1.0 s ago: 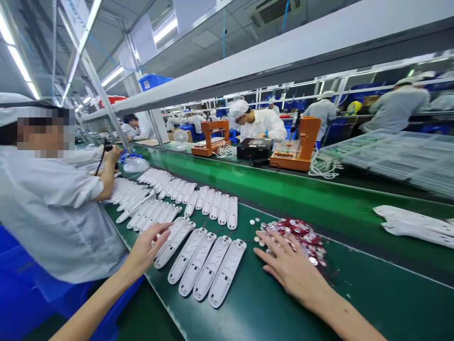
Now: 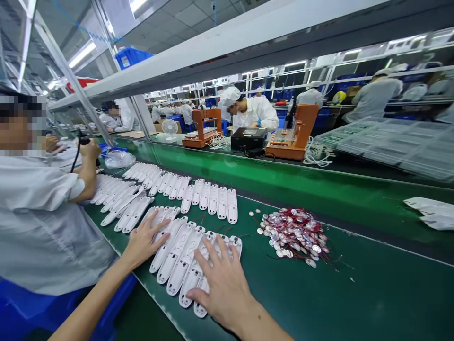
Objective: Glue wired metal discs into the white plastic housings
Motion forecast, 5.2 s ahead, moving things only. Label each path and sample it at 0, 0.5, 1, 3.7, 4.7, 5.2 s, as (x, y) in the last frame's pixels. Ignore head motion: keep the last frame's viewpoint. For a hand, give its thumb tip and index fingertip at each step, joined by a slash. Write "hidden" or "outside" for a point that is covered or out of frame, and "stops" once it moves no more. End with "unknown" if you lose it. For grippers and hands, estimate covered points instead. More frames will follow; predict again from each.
batch of white plastic housings: (188, 256) (229, 308) outside outside stops
left hand: (166, 231)/(170, 219) (197, 280)/(199, 259) outside/(330, 330) unknown
right hand: (186, 288)/(195, 249) outside/(260, 322) outside unknown

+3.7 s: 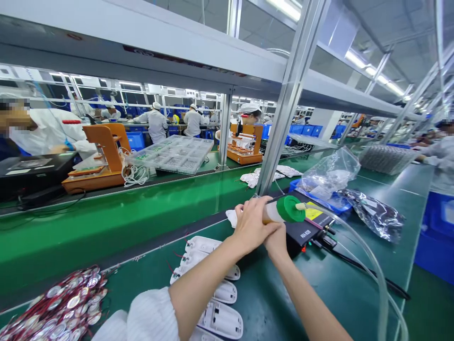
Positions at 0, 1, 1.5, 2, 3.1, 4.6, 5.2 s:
glue syringe with green cap: (278, 211) (315, 205) (406, 233) (406, 252) (271, 214) (249, 221) (250, 220)
left hand: (273, 220)/(268, 198) (155, 289)/(162, 275) unknown

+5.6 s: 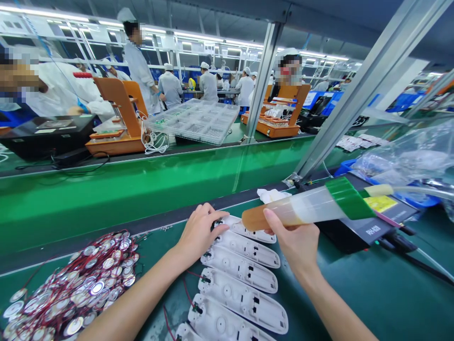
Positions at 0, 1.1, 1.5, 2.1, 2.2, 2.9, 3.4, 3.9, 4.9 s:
glue syringe with green cap: (305, 208) (351, 219) (395, 248) hidden outside (330, 230) (320, 229) (316, 227) (319, 228)
left hand: (225, 224)/(229, 215) (223, 224)/(227, 211) (225, 222)/(228, 224) (215, 243)/(215, 240) (216, 243)/(217, 236) (223, 243)/(227, 230) stops
right hand: (265, 209)/(270, 219) (311, 207)/(307, 210) unknown

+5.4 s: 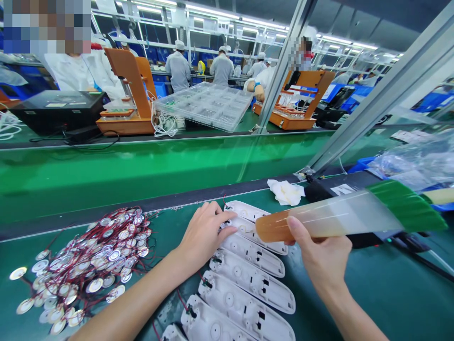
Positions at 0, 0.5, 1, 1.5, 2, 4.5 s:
glue syringe with green cap: (340, 217) (361, 236) (338, 235) (337, 229) (341, 231) (352, 254)
left hand: (231, 226)/(236, 216) (221, 240)/(227, 226) (223, 242)/(231, 229) (224, 243)/(230, 229) (224, 244)/(230, 229) (231, 275)/(237, 254)
right hand: (287, 214)/(290, 226) (304, 232)/(304, 233) (285, 228)/(286, 237) (283, 229)/(285, 238) (284, 228)/(288, 237) (293, 252)/(299, 254)

